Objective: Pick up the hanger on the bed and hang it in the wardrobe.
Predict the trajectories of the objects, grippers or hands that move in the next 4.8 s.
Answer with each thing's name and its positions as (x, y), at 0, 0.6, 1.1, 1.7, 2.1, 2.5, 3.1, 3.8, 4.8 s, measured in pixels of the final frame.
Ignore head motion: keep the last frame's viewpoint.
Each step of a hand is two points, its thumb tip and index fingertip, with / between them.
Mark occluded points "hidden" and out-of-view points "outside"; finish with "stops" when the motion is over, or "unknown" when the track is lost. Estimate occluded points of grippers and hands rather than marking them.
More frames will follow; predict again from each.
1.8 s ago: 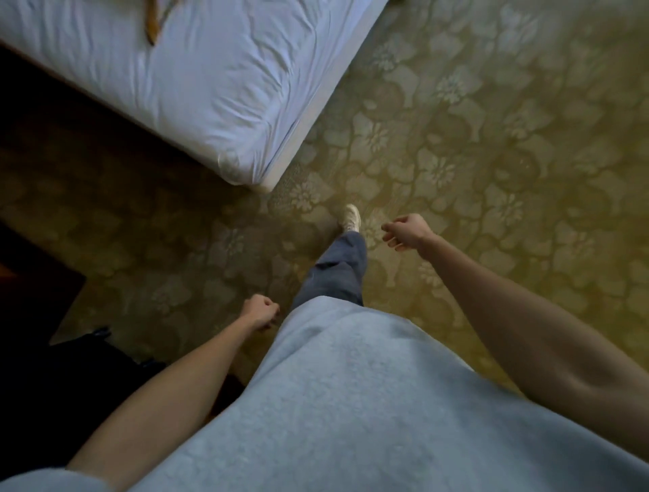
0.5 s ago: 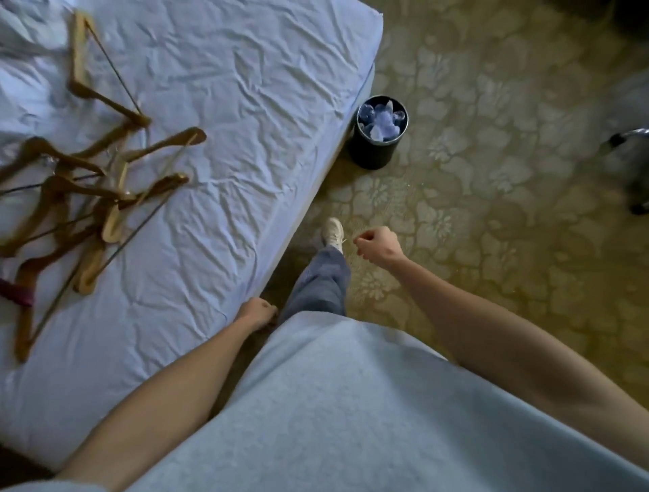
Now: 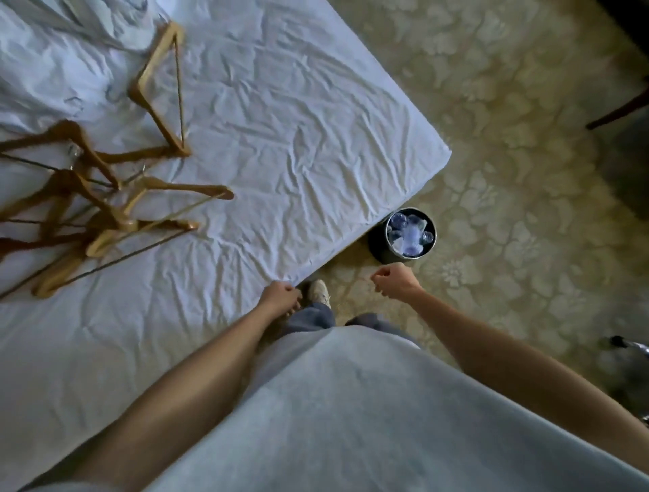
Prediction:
wide wooden hanger: (139, 91) (139, 91) (139, 91) (139, 91) (136, 92) (136, 88) (146, 103) (158, 370) outside
wide wooden hanger with worn tip: (63, 184) (63, 184) (63, 184) (63, 184) (67, 183) (64, 173) (126, 177) (200, 425) outside
left hand: (294, 294)/(299, 303) (288, 235)/(296, 239) (205, 160)/(211, 161) (145, 176)/(151, 185) (107, 196)/(96, 204) (99, 179)/(96, 186) (148, 163)/(157, 176) (210, 405)/(230, 397) outside
right hand: (380, 280)/(376, 286) (364, 191)/(366, 197) (223, 129)/(225, 136) (164, 128)/(168, 126) (160, 137)/(166, 126) (166, 116)/(170, 113) (175, 120)/(196, 127) (212, 362)/(221, 353) outside

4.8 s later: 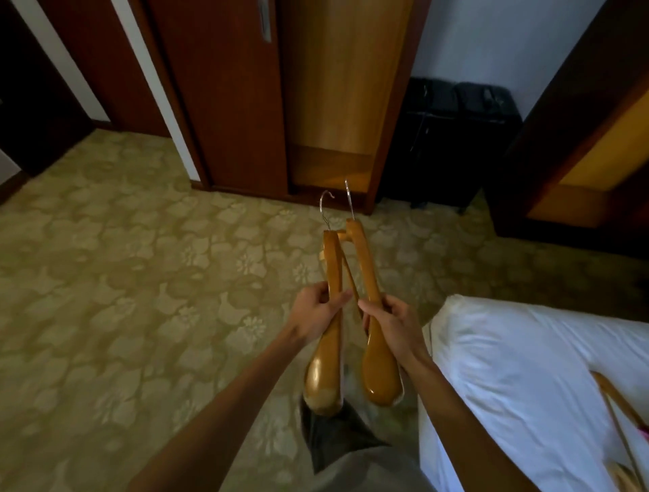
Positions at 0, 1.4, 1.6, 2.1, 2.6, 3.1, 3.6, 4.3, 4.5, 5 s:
wide wooden hanger: (366, 272) (341, 5) outside outside outside outside outside outside hidden hidden
wide wooden hanger with worn tip: (333, 279) (321, 4) outside outside outside outside outside outside hidden hidden
left hand: (351, 290)/(344, 305) outside outside outside outside outside outside (357, 7)/(356, 9) (352, 48)/(350, 51) (333, 111)/(332, 111)
right hand: (362, 300)/(361, 311) outside outside outside outside outside outside (358, 10)/(357, 10) (353, 67)/(353, 69) (343, 112)/(341, 117)

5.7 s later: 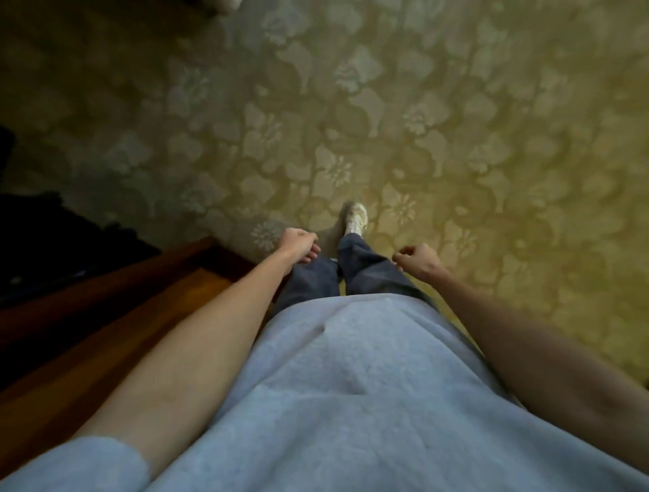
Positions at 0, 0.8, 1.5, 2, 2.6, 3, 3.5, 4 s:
left hand: (312, 240)/(316, 246) (306, 100)/(312, 111) outside outside outside outside outside outside
right hand: (395, 257)/(395, 266) (414, 23)/(410, 40) outside outside outside outside outside outside

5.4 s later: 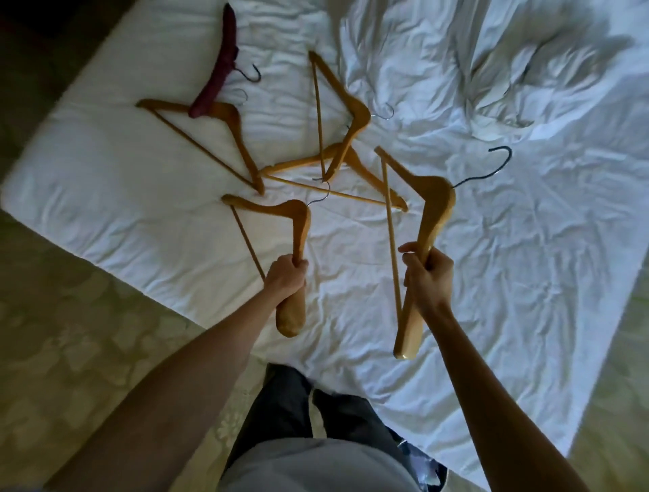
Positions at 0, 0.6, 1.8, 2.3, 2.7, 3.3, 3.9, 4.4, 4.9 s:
light wooden hanger: (434, 200) (367, 264) outside outside outside outside hidden hidden hidden
wide wooden hanger with worn tip: (299, 217) (283, 319) outside outside outside outside hidden hidden hidden
left hand: (305, 259)/(303, 271) (306, 348)/(310, 367) outside outside outside outside unknown
right hand: (409, 258)/(400, 253) (352, 360)/(347, 361) outside outside outside outside unknown

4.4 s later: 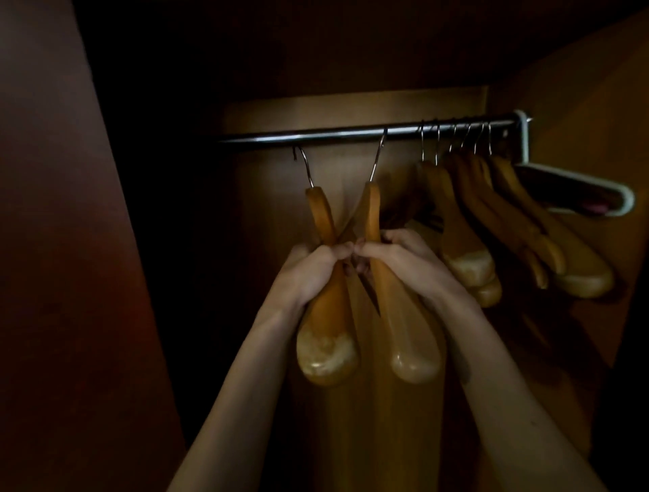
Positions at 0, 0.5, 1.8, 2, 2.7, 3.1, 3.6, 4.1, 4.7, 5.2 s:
light wooden hanger: (375, 243) (397, 205) (407, 208) (404, 208) (427, 236) hidden hidden hidden hidden hidden
wide wooden hanger with worn tip: (326, 243) (375, 204) (380, 208) (379, 210) (398, 231) hidden hidden hidden hidden hidden
left hand: (352, 245)/(353, 265) (395, 206)/(396, 226) (414, 208)/(417, 230) (404, 202)/(407, 214) (416, 414)/(419, 422) outside outside outside unknown
right hand: (355, 245)/(353, 260) (389, 209)/(382, 224) (411, 212)/(404, 226) (411, 212)/(401, 222) (432, 420)/(425, 420) outside outside unknown

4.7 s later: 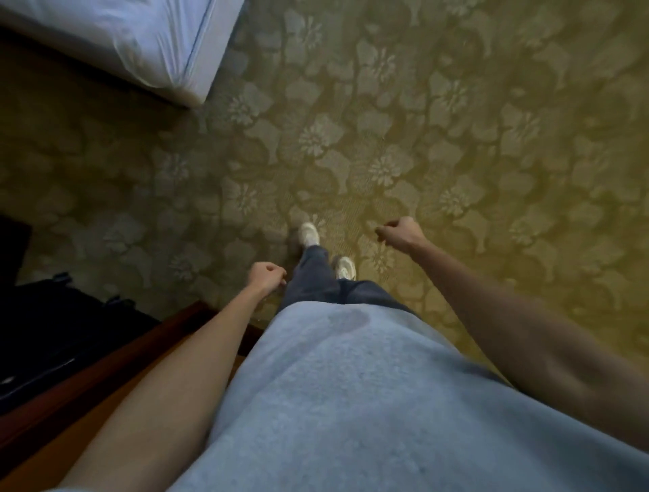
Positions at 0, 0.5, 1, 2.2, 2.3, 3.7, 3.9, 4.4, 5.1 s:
left hand: (281, 273)/(287, 278) (300, 123)/(307, 125) outside outside outside outside outside outside outside
right hand: (379, 231)/(380, 241) (407, 73)/(408, 87) outside outside outside outside outside outside outside

